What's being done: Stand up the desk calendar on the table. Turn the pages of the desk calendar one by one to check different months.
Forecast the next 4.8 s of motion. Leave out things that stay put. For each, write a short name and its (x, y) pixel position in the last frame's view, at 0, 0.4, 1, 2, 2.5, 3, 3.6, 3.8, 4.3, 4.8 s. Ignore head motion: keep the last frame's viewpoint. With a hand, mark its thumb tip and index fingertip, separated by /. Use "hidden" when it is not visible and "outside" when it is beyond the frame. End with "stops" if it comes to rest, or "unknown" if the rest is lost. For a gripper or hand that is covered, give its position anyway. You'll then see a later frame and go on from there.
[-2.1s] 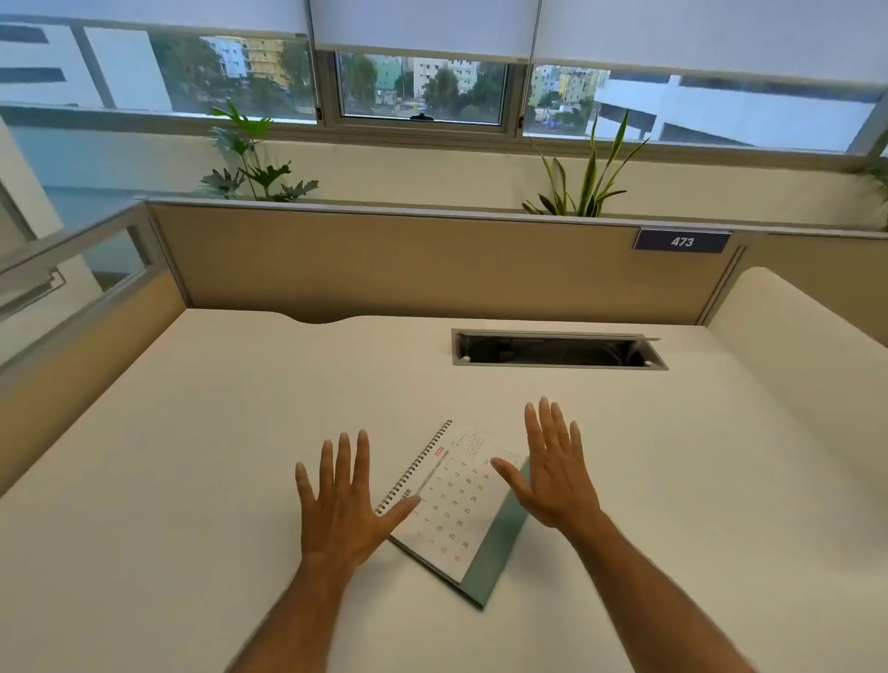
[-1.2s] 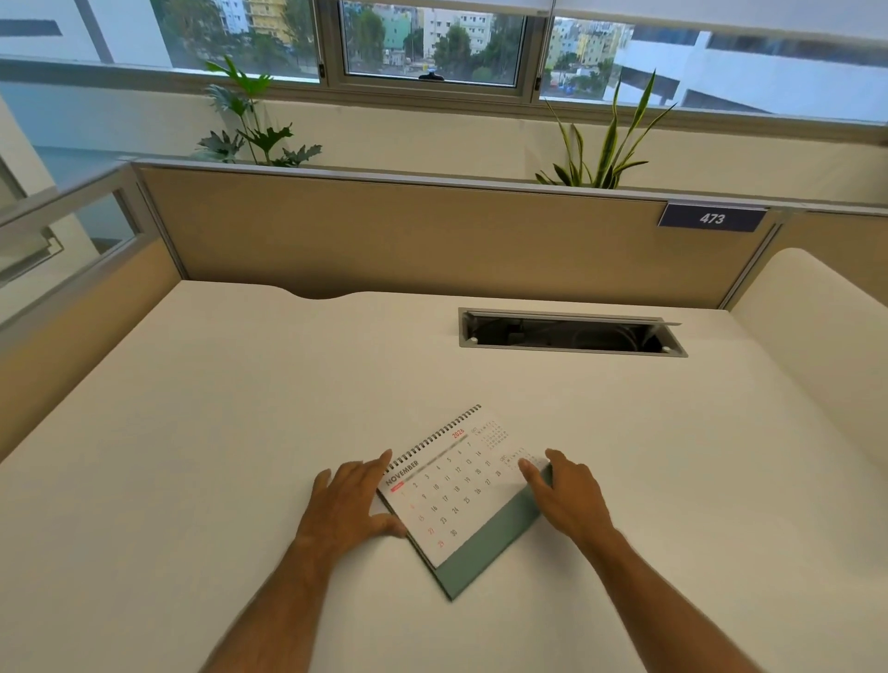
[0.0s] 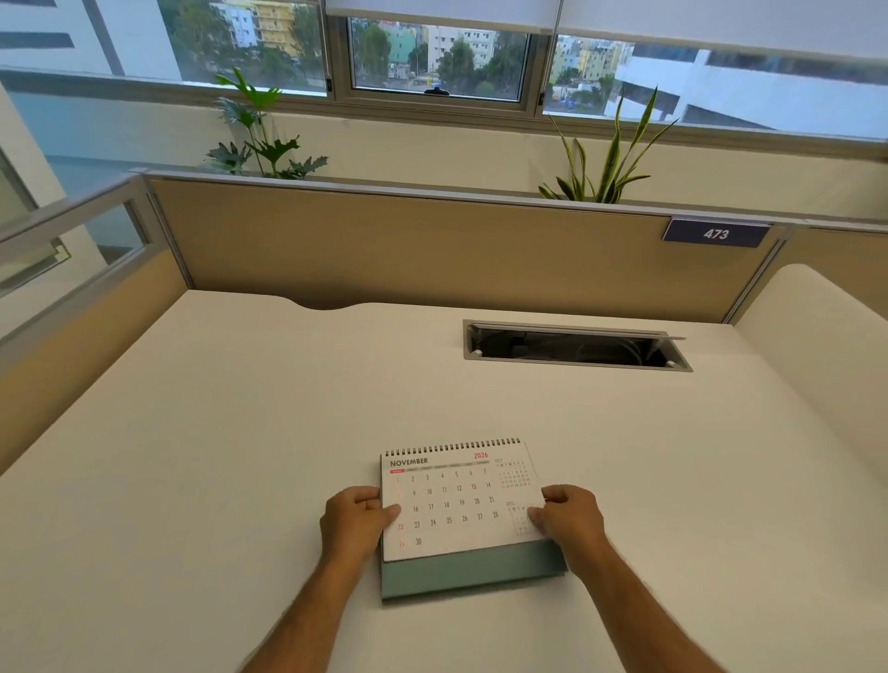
spiral-bound desk calendar: (466, 516) (471, 467) (467, 468) (453, 449) (421, 362) (415, 323) (406, 335) stops
left hand: (396, 512)/(382, 496) (400, 473)/(382, 448) (399, 493)/(372, 466) (392, 481)/(391, 463) (369, 397)/(363, 385) (367, 355)/(362, 349) (363, 361)/(358, 359) (364, 362)/(358, 358) (377, 388)/(340, 372) (398, 426)/(348, 388)
right hand: (531, 512)/(539, 497) (538, 471)/(555, 456) (533, 484)/(538, 466) (507, 475)/(509, 449) (471, 390)/(474, 369) (457, 354)/(462, 336) (447, 359)/(452, 342) (446, 360)/(452, 343) (450, 360)/(466, 351) (458, 357)/(468, 361)

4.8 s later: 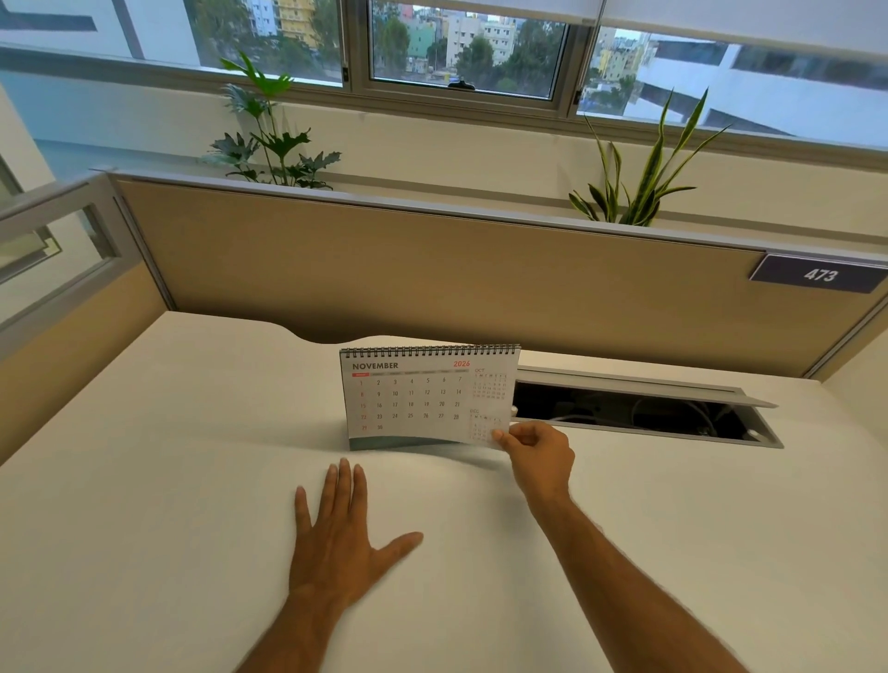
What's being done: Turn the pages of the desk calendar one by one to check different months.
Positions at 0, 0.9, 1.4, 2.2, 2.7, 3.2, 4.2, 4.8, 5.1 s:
right hand: (495, 432)/(507, 436) (527, 407)/(513, 409) (559, 275)/(490, 316) (495, 425)/(508, 409) (486, 423)/(507, 405) (498, 422)/(496, 438) (520, 298)/(480, 325) (496, 419)/(509, 407) (496, 423)/(507, 422)

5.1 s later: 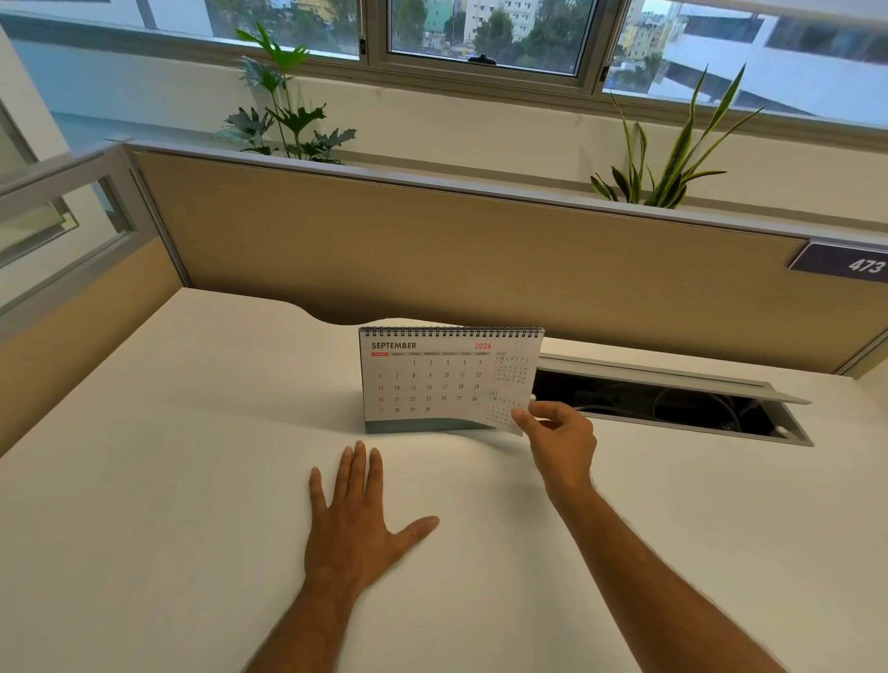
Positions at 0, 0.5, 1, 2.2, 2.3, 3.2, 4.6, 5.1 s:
right hand: (516, 411)/(528, 411) (546, 383)/(522, 395) (608, 269)/(514, 297) (519, 402)/(530, 392) (517, 403)/(530, 395) (537, 398)/(521, 402) (533, 386)/(537, 377) (518, 398)/(529, 407)

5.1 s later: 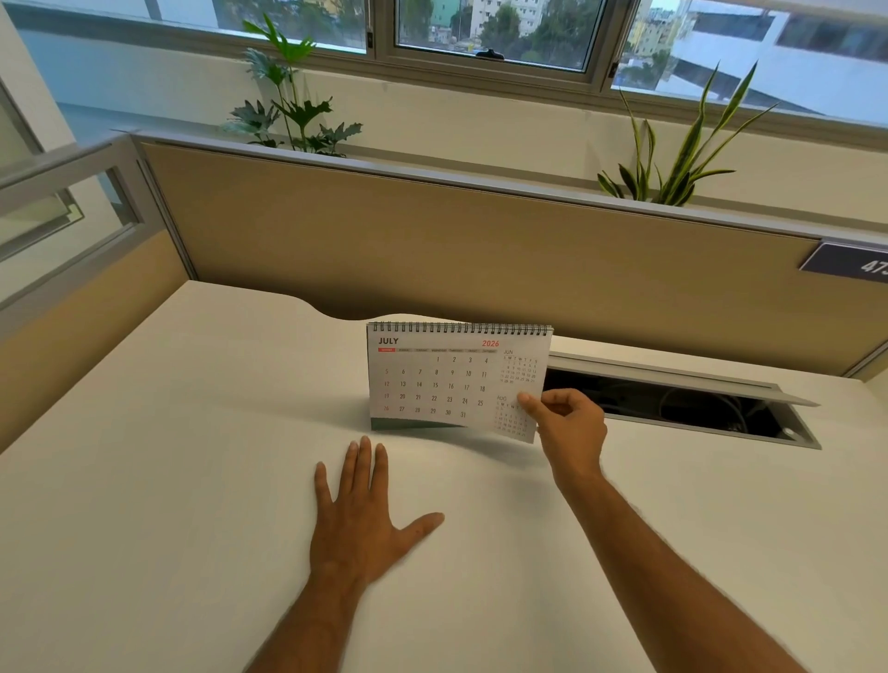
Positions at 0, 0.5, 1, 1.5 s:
right hand: (525, 396)/(536, 405) (536, 386)/(526, 393) (619, 282)/(521, 303) (566, 286)/(501, 309)

